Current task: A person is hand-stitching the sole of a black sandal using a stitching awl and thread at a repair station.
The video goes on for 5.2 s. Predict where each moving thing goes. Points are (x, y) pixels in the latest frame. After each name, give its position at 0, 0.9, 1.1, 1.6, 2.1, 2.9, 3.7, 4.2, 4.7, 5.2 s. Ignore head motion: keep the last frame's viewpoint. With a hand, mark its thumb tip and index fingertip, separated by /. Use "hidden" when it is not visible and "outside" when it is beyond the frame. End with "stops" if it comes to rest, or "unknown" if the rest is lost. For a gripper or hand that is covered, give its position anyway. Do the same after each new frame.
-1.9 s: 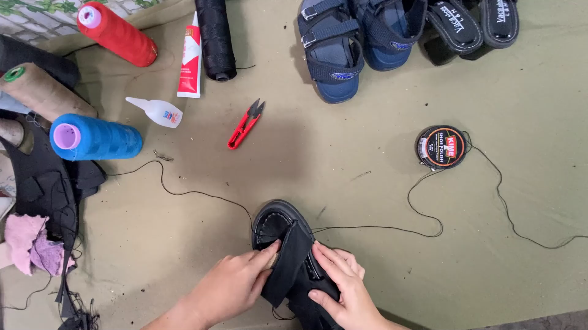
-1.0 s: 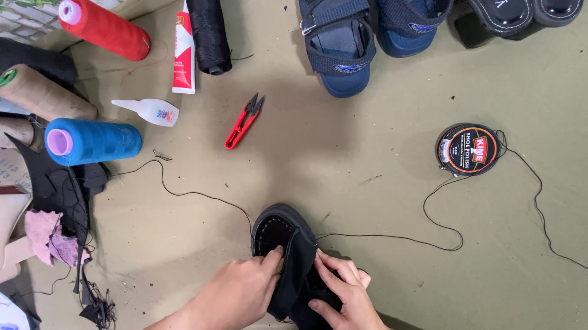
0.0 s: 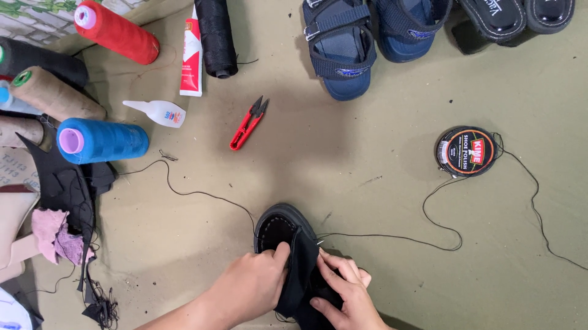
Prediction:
black sandal: (298, 272) (299, 294) (299, 294) (301, 292) (306, 288) (301, 289) (304, 274) (305, 262) stops
wooden-handled stitching awl: hidden (249, 286) (246, 286) hidden hidden (251, 300) (272, 288) (274, 287) (275, 289) (276, 293)
long black stitching thread: (390, 236) (390, 236) (390, 236) (357, 220) (328, 203) (324, 239) (376, 223) (371, 234) (375, 238) (375, 238)
left hand: (282, 269)/(279, 263) (255, 284)/(260, 291) (250, 288)/(258, 289) (256, 283)/(262, 286) (260, 280)/(267, 285) (258, 280)/(268, 290) (273, 262)/(295, 265) (277, 259)/(290, 277) (272, 261)/(280, 294) (268, 275)/(278, 301)
right hand: (310, 300)/(315, 257) (327, 268)/(313, 232) (306, 270)/(294, 235) (345, 251)/(342, 253) (311, 221)/(307, 227) (303, 266)/(307, 265) (326, 249)/(295, 247) (299, 265)/(287, 240) (293, 260)/(288, 238) (291, 265)/(295, 243)

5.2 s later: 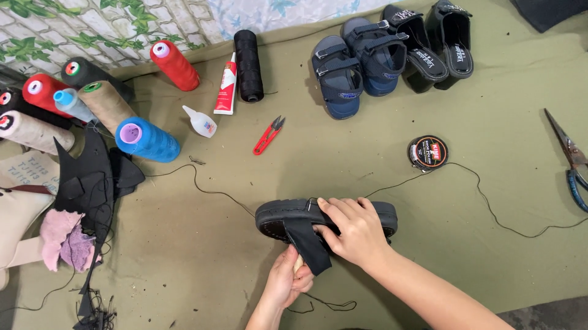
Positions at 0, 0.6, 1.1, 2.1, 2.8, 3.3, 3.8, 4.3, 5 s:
black sandal: (323, 226) (323, 227) (324, 228) (325, 228) (322, 227) (321, 217) (330, 221) (331, 216) (329, 215)
wooden-handled stitching awl: (299, 263) (298, 268) (298, 272) (297, 271) (292, 264) (285, 276) (276, 252) (267, 258) (244, 210)
left hand: (292, 245)/(300, 272) (294, 252)/(312, 250) (292, 256)/(291, 279) (295, 261)/(293, 279) (296, 266)/(297, 273) (281, 274)/(293, 290) (274, 254)/(282, 271) (267, 261)/(259, 280) (253, 219)/(247, 206)
right hand: (317, 223)/(321, 202) (315, 224)/(322, 206) (316, 225)/(323, 206) (315, 227)/(322, 206) (310, 226)/(317, 205) (312, 210)/(319, 187) (309, 210)/(319, 186) (319, 209)/(306, 186) (325, 200)/(311, 190)

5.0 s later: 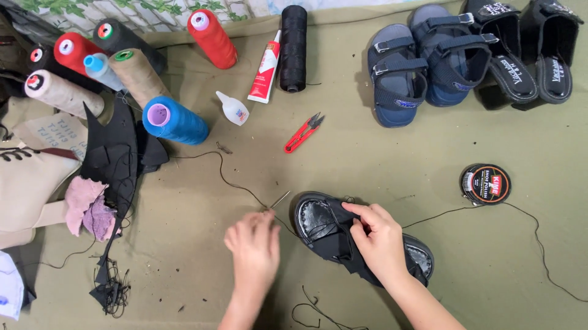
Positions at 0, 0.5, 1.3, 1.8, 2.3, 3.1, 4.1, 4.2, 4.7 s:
black sandal: (360, 240) (365, 242) (370, 249) (370, 245) (364, 246) (364, 259) (370, 272) (367, 274) (355, 281)
wooden-handled stitching awl: (267, 213) (259, 223) stops
long black stitching thread: (418, 222) (424, 224) (318, 227) (300, 261) (272, 313) (391, 242) (391, 242) (391, 242) (388, 270)
left hand: (275, 228)/(272, 213) (310, 235)/(310, 246) (310, 235)/(323, 242) unknown
right hand: (358, 222)/(344, 209) (362, 224)/(347, 208) (364, 224)/(350, 212) (363, 222)/(351, 211) (366, 209)/(363, 186) (387, 273)/(384, 244) (411, 247)/(408, 222) (394, 248)/(396, 215) (375, 261)/(378, 275)

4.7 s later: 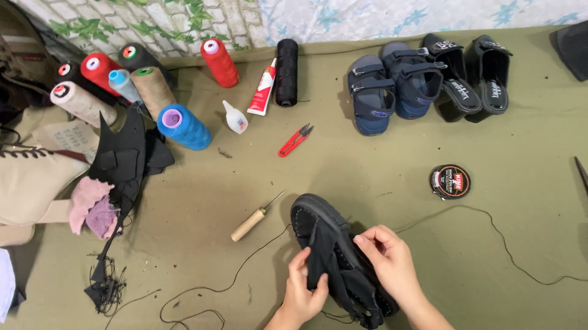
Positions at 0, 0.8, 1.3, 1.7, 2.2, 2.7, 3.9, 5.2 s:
black sandal: (342, 258) (336, 256) (354, 233) (355, 231) (348, 230) (343, 231) (346, 225) (334, 236)
long black stitching thread: (367, 238) (362, 229) (377, 205) (382, 200) (366, 205) (364, 204) (364, 199) (379, 240)
left hand: (325, 276)/(309, 250) (312, 245)/(296, 219) (352, 251)/(318, 218) (336, 237)/(328, 209) (328, 256)/(342, 246) (316, 224)/(304, 188) (295, 205)/(308, 208) (292, 199)/(290, 207)
right hand: (358, 238)/(361, 251) (368, 241)/(366, 247) (385, 224)/(384, 233) (390, 218)/(388, 226) (379, 210)/(378, 222) (381, 201)/(377, 213) (393, 197)/(389, 208) (482, 272)/(475, 286)

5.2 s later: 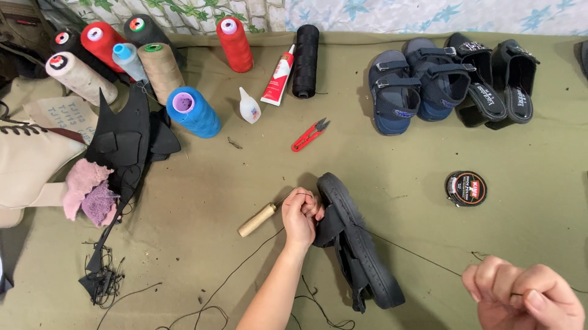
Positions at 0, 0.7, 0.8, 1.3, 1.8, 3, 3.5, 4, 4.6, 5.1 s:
black sandal: (358, 242) (377, 253) (382, 252) (400, 254) (394, 265) (396, 269) (399, 270) (404, 272) (388, 260) (394, 255)
long black stitching thread: (413, 253) (420, 250) (427, 252) (445, 259) (458, 256) (493, 225) (499, 250) (500, 251) (474, 244) (480, 242)
left hand: (308, 198)/(306, 207) (367, 179)/(376, 179) (366, 180)/(377, 172) (365, 185)/(379, 169) (368, 201)/(385, 192) (377, 211)/(371, 218) (378, 212)/(372, 218) (371, 214)/(369, 221) (325, 199)/(338, 200) (263, 249)/(264, 238)
right hand: (530, 297)/(517, 310) (522, 305)/(527, 324) (535, 308)/(533, 328) (575, 316)/outside outside unknown

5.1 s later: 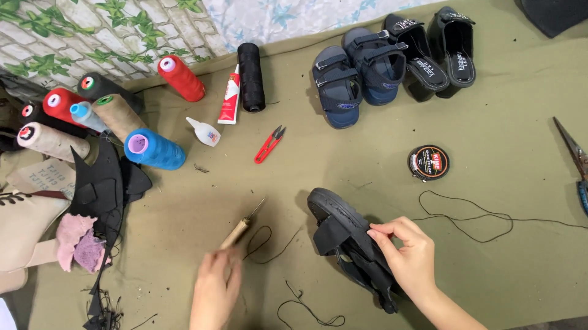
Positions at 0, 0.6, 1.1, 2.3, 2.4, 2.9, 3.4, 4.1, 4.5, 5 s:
wooden-handled stitching awl: (239, 230) (265, 228) (281, 274) (274, 277) (274, 278) (277, 275) (281, 268) (279, 271) (298, 256) (272, 238)
left hand: (236, 265)/(238, 254) (261, 237)/(277, 217) (316, 256)/(340, 234) (313, 261)/(334, 235) (314, 260)/(334, 235) (323, 257)/(337, 232) (319, 249)/(340, 231) (317, 252)/(339, 232) (323, 248)/(341, 233) (321, 242)/(341, 231)
right hand: (373, 231)/(371, 232) (356, 248)/(373, 254) (356, 250)/(372, 254) stops

